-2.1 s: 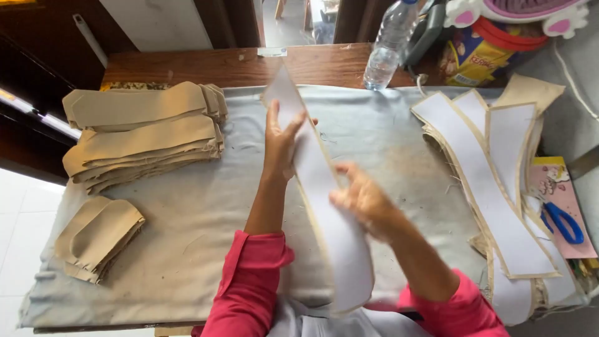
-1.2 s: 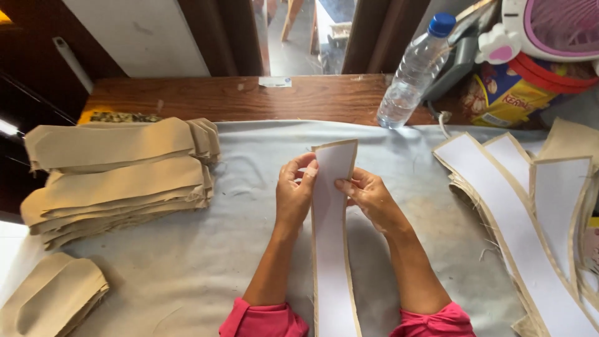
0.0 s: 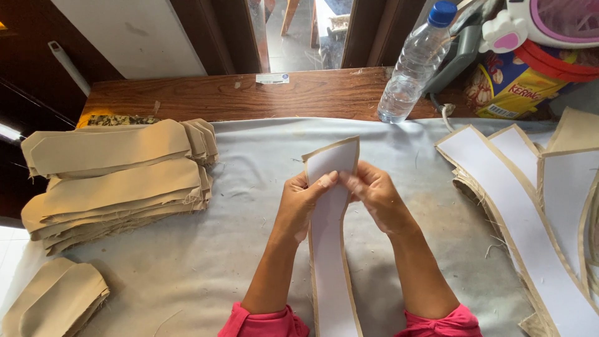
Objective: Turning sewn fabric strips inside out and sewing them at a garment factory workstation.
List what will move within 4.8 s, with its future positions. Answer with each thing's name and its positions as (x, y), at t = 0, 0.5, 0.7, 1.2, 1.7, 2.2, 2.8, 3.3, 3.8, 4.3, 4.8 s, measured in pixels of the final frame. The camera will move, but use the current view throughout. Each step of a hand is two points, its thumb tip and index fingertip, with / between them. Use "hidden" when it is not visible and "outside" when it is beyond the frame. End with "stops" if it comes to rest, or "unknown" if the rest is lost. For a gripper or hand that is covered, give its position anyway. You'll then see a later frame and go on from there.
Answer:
beige collar strip with white interfacing: (329, 245) (345, 242) (343, 243) (339, 252) (338, 252) (341, 262) (339, 260) (342, 263) (356, 273) (351, 268) (355, 271)
left hand: (340, 175)/(336, 176) (319, 162)/(320, 159) (338, 172)/(338, 164) (333, 176)/(338, 176) (324, 164)/(326, 166) (361, 182)/(355, 179) (355, 170)/(346, 170) (344, 196)/(345, 191) (346, 206)/(353, 196) (325, 176)/(316, 177) (342, 188)/(334, 170)
right hand: (343, 175)/(334, 169) (337, 172)/(336, 179) (338, 177)/(339, 184) (328, 232)/(326, 233) (351, 171)/(345, 165) (370, 159)/(376, 154) (358, 169)/(358, 161) (349, 189)/(343, 189) (354, 171)/(350, 178) (328, 180)/(327, 188) (361, 167)/(360, 172)

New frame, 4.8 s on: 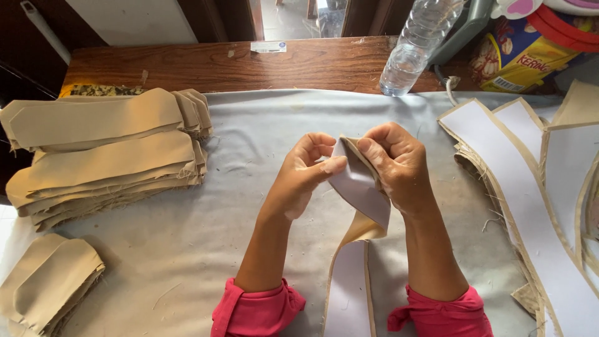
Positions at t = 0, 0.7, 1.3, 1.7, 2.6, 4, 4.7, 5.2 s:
beige collar strip with white interfacing: (354, 245) (352, 242) (353, 245) (337, 246) (316, 245) (318, 250) (336, 254) (360, 190)
left hand: (342, 161)/(333, 143) (279, 139)/(268, 131) (300, 146)/(302, 157) (308, 150)/(310, 117) (330, 166)/(328, 158) (325, 151)/(323, 158) (358, 168)/(353, 156) (337, 168)/(334, 178)
right hand: (361, 139)/(360, 145) (344, 186)/(340, 174) (338, 182)/(345, 151) (332, 166)/(343, 170) (385, 147)/(371, 154) (428, 135)/(429, 139) (386, 156)/(382, 158) (365, 171)/(358, 166)

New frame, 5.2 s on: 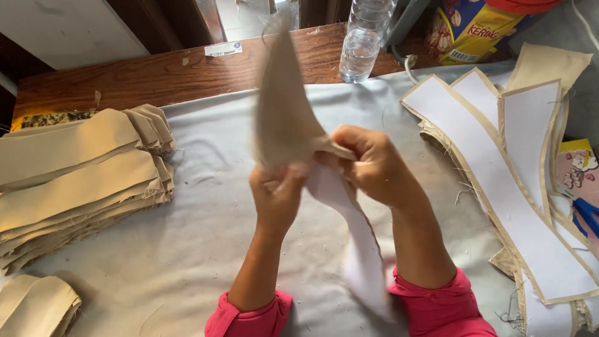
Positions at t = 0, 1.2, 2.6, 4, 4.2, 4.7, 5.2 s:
beige collar strip with white interfacing: (328, 183) (329, 231) (384, 229) (379, 229) (379, 224) (376, 231) (349, 223)
left hand: (302, 164)/(302, 174) (285, 142)/(256, 114) (301, 152)/(311, 130) (322, 150)/(322, 143) (316, 149)/(318, 147) (313, 176)/(312, 153) (269, 130)/(296, 139)
right hand: (329, 163)/(320, 159) (336, 187)/(309, 176) (320, 135)/(324, 152) (334, 114)/(337, 139) (328, 117)/(334, 142) (304, 141)/(314, 159) (301, 140)/(295, 137)

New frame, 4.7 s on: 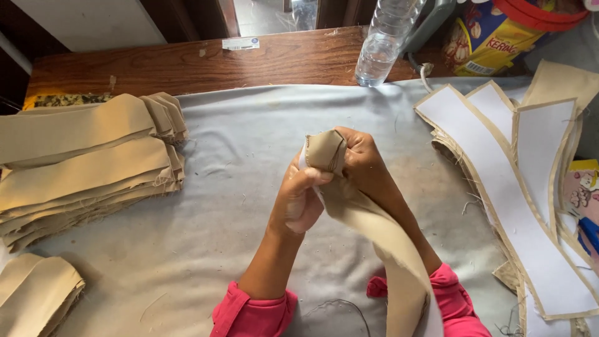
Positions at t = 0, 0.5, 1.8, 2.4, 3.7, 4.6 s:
beige collar strip with white interfacing: (388, 234) (361, 224) (345, 236) (340, 241) (350, 244) (334, 203)
left hand: (330, 174)/(330, 152) (290, 126)/(316, 137) (305, 140)/(299, 145) (301, 148)/(301, 142) (312, 150)/(310, 157) (266, 115)/(281, 120)
right hand: (322, 140)/(330, 158) (319, 138)/(313, 135) (349, 136)/(345, 138) (385, 121)/(365, 105) (431, 113)/(430, 131) (318, 155)/(319, 154)

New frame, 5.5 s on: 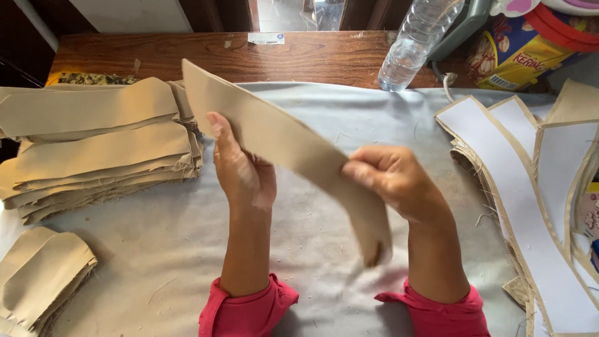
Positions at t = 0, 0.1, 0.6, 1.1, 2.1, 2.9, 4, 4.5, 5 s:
beige collar strip with white interfacing: (304, 150) (338, 133) (309, 156) (292, 177) (232, 167) (223, 170) stops
left hand: (210, 112)/(240, 103) (242, 113)/(248, 104) (278, 119)/(300, 114) (200, 112)/(192, 103) (270, 244)/(255, 204) (265, 331)/(254, 294) (267, 334)/(257, 298) (265, 332)/(256, 299) (260, 334)/(254, 300)
right hand: (350, 172)/(340, 176) (358, 139)/(354, 142) (325, 173)/(321, 164) (412, 243)/(399, 211) (264, 255)/(276, 263) (517, 258)/(567, 238) (517, 268)/(568, 264) (510, 261)/(564, 263) (510, 260)/(570, 262)

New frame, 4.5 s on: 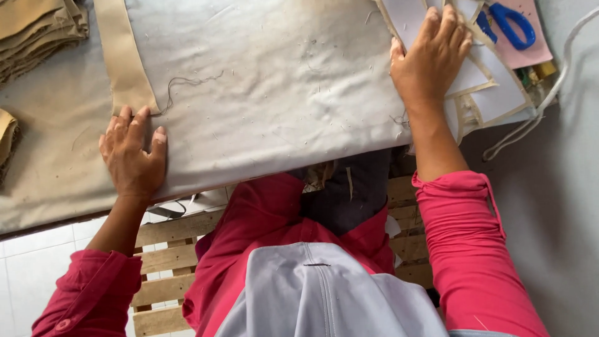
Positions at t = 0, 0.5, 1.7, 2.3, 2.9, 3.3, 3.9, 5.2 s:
beige collar strip with white interfacing: (414, 23) (414, 23) (424, 25) (284, 107) (266, 93) (266, 81) (271, 60) (238, 57)
left hand: (159, 133)/(147, 109) (157, 137)/(146, 111) (251, 12)/(274, 8) outside/(254, 3) outside outside outside outside
right hand: (397, 38)/(435, 10) (396, 36)/(436, 3) (421, 32)/(436, 18) (252, 87)/(253, 77) (206, 30)/(210, 33) outside outside (204, 38)/(224, 55)

